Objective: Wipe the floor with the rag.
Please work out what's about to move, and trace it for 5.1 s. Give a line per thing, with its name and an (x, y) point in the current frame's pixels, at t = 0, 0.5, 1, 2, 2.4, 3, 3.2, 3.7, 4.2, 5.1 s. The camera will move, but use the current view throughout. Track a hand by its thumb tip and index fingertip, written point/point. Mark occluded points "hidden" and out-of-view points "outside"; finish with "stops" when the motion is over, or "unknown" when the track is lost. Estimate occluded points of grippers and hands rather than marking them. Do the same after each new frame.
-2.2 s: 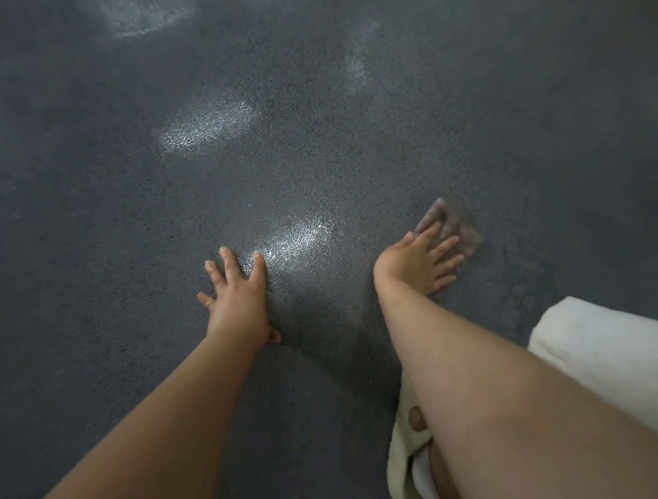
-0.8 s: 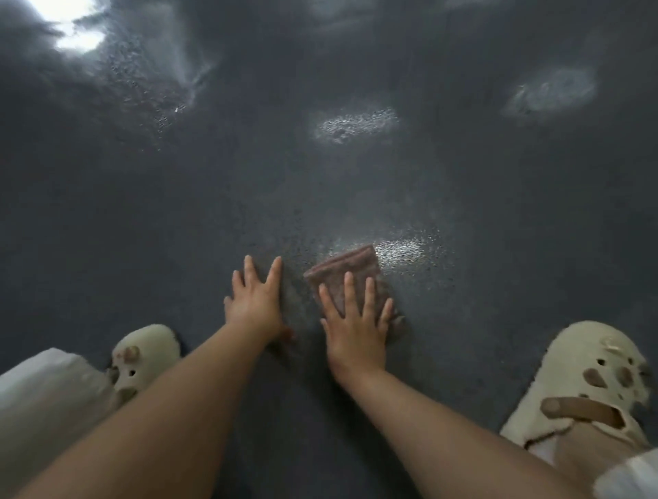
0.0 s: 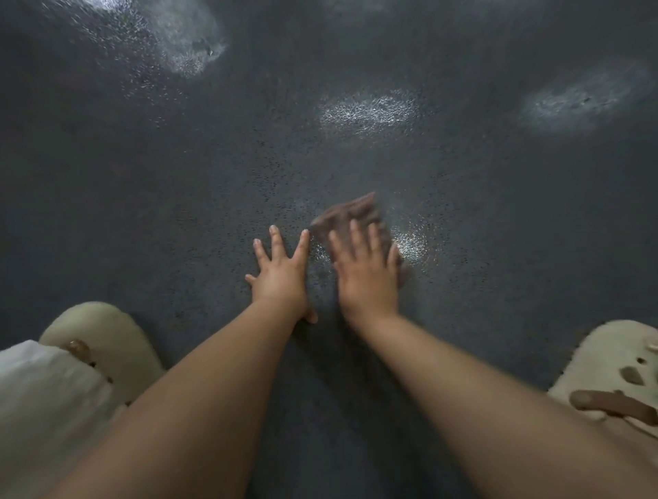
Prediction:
brown rag: (355, 235) (508, 255) (289, 258) (236, 269) (210, 344) (220, 317) (232, 294) (242, 282) (170, 266) (161, 228)
left hand: (316, 319)/(302, 227) (318, 318)/(303, 226) (261, 321)/(244, 239) (222, 342)/(197, 269) (181, 399)/(140, 306) (228, 371)/(186, 307) (221, 321)/(203, 301) (223, 289)/(211, 273) (149, 265)/(125, 237) (172, 218)/(146, 185)
right hand: (339, 262)/(334, 236) (475, 263)/(498, 240) (285, 308)/(274, 280) (237, 318)/(223, 279) (263, 357)/(267, 304) (259, 315)/(265, 278) (266, 284)/(271, 265) (242, 246)/(249, 239) (211, 227)/(210, 214) (198, 227)/(211, 203)

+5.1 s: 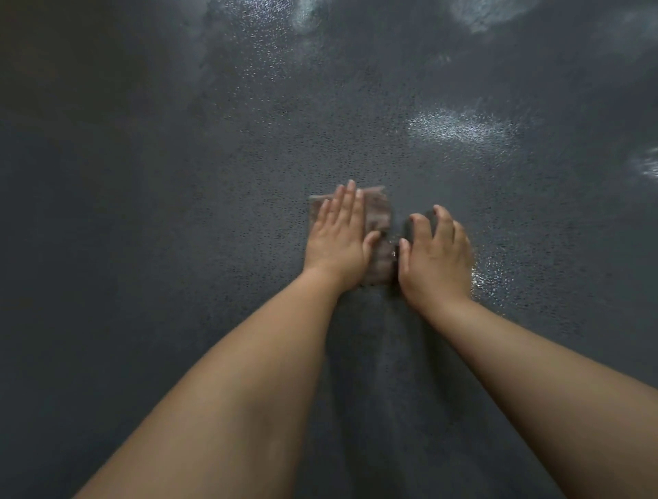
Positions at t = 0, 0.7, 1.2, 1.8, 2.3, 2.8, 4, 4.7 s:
brown rag: (355, 231) (279, 245) (224, 251) (329, 285) (174, 319) (291, 254) (237, 317) (414, 424)
left hand: (372, 225)/(353, 184) (314, 255)/(278, 224) (240, 259)/(211, 234) (362, 299)/(335, 256) (198, 309)/(158, 313) (308, 263)/(282, 228) (267, 323)/(221, 305) (378, 399)/(389, 348)
right hand: (403, 243)/(418, 220) (388, 256)/(398, 219) (391, 260)/(397, 221) (392, 270)/(396, 228) (388, 275)/(395, 234) (365, 299)/(377, 256) (408, 324)/(406, 283) (420, 421)/(422, 381)

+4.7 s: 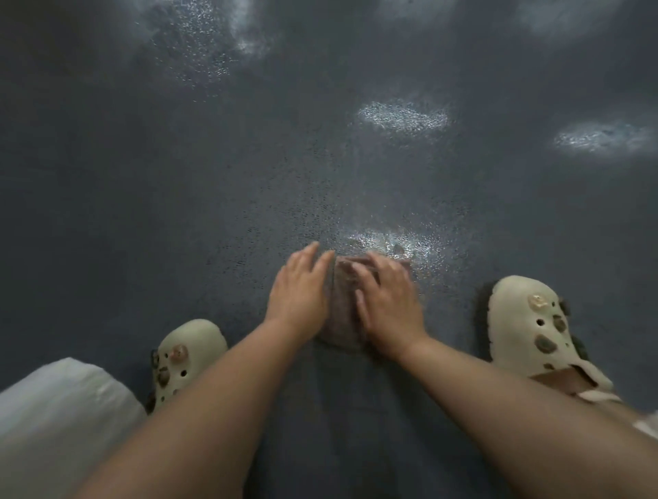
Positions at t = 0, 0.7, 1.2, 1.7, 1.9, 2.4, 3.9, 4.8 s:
brown rag: (355, 298) (341, 243) (348, 152) (428, 185) (383, 217) (424, 225) (302, 292) (428, 281)
left hand: (324, 280)/(329, 242) (297, 238)/(280, 203) (325, 259)/(281, 203) (314, 274)/(282, 206) (313, 274)/(281, 207) (312, 273)/(280, 207) (248, 261)/(248, 230) (376, 290)/(376, 255)
right hand: (358, 292)/(360, 266) (317, 264)/(321, 233) (328, 159)/(331, 125) (402, 191)/(428, 164) (349, 231)/(367, 203) (407, 227)/(420, 201) (286, 335)/(274, 317) (404, 303)/(404, 277)

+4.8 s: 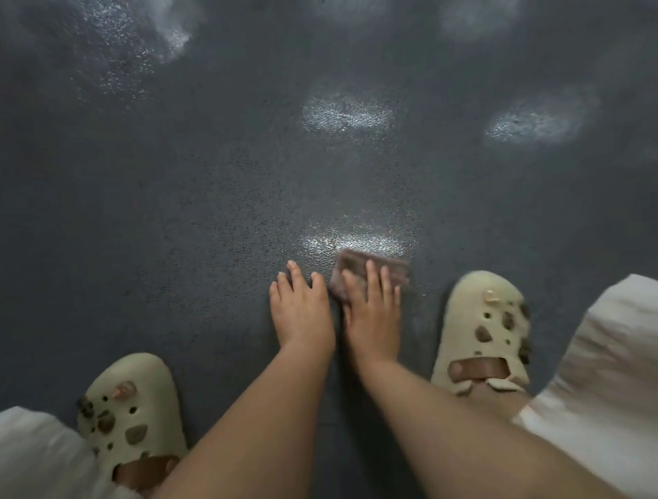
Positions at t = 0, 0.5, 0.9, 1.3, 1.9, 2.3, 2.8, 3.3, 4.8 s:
brown rag: (368, 282) (423, 195) (397, 329) (422, 260) (434, 332) (458, 291) (483, 310) (515, 394) (568, 314)
left hand: (316, 298)/(312, 262) (319, 318)/(310, 269) (318, 313)/(311, 275) (312, 316)/(309, 276) (321, 327)/(311, 277) (322, 329)/(309, 274) (349, 338)/(359, 280) (505, 459)/(506, 375) (550, 318)/(536, 285)
right hand: (346, 307)/(345, 280) (407, 204)/(411, 177) (376, 356)/(375, 324) (409, 273)/(406, 244) (407, 345)/(413, 321) (437, 305)/(441, 275) (465, 324)/(466, 290) (542, 418)/(517, 389) (594, 291)/(603, 267)

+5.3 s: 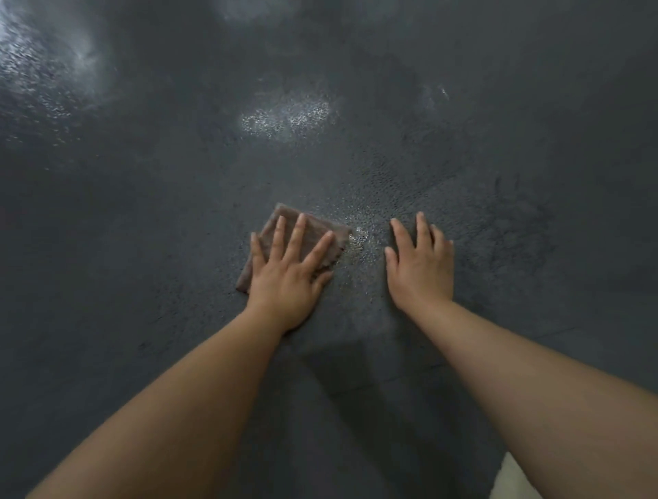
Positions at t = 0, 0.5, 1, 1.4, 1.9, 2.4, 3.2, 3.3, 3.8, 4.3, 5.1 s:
brown rag: (293, 255) (340, 290) (365, 327) (384, 221) (429, 194) (419, 123) (445, 88) (403, 91) (402, 57) (408, 55) (466, 135)
left hand: (332, 266)/(325, 224) (384, 313)/(375, 277) (300, 264)/(306, 224) (339, 249)/(331, 204) (393, 272)/(372, 191) (383, 265)/(375, 194) (388, 267)/(377, 202) (383, 223)/(370, 184) (362, 183)/(345, 109) (359, 185)/(345, 114) (405, 217)/(387, 157)
right hand: (390, 244)/(398, 215) (394, 242)/(397, 216) (328, 334)/(366, 301) (366, 213)/(388, 174) (379, 200)/(407, 164) (377, 126)/(398, 94) (405, 92)/(425, 65) (364, 98)/(376, 69) (375, 56)/(386, 27) (370, 59)/(388, 29) (427, 141)/(441, 116)

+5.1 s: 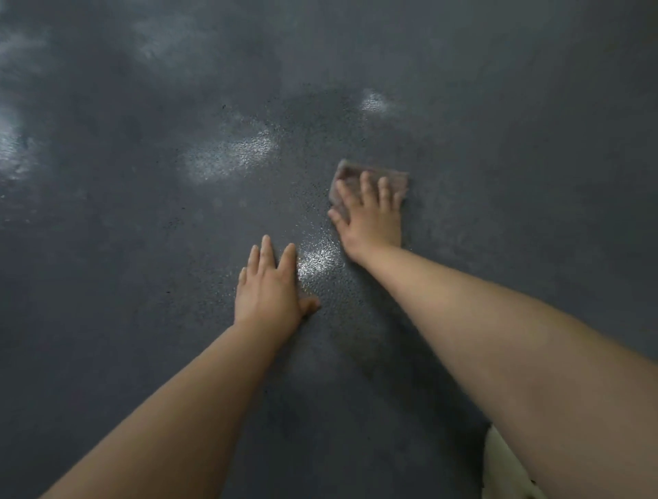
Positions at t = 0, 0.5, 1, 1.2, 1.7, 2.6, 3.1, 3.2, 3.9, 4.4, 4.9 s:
brown rag: (368, 193) (432, 202) (396, 236) (426, 233) (457, 277) (500, 332) (411, 371) (454, 341) (308, 491) (371, 310) (220, 406)
left hand: (321, 296)/(291, 236) (348, 388)/(323, 297) (346, 391)/(324, 297) (347, 393)/(325, 298) (344, 396)/(321, 300) outside/(307, 394) outside/(307, 394) outside/(307, 395) outside/(255, 414) outside/(177, 448) outside/(179, 446)
right hand: (331, 208)/(341, 178) (404, 211)/(420, 180) (370, 261)/(369, 224) (401, 251)/(406, 216) (414, 284)/(430, 254) (464, 333)/(490, 308) (375, 393)/(387, 349) (421, 349)/(441, 313) outside/(271, 498) (336, 325)/(351, 286) (203, 477)/(198, 430)

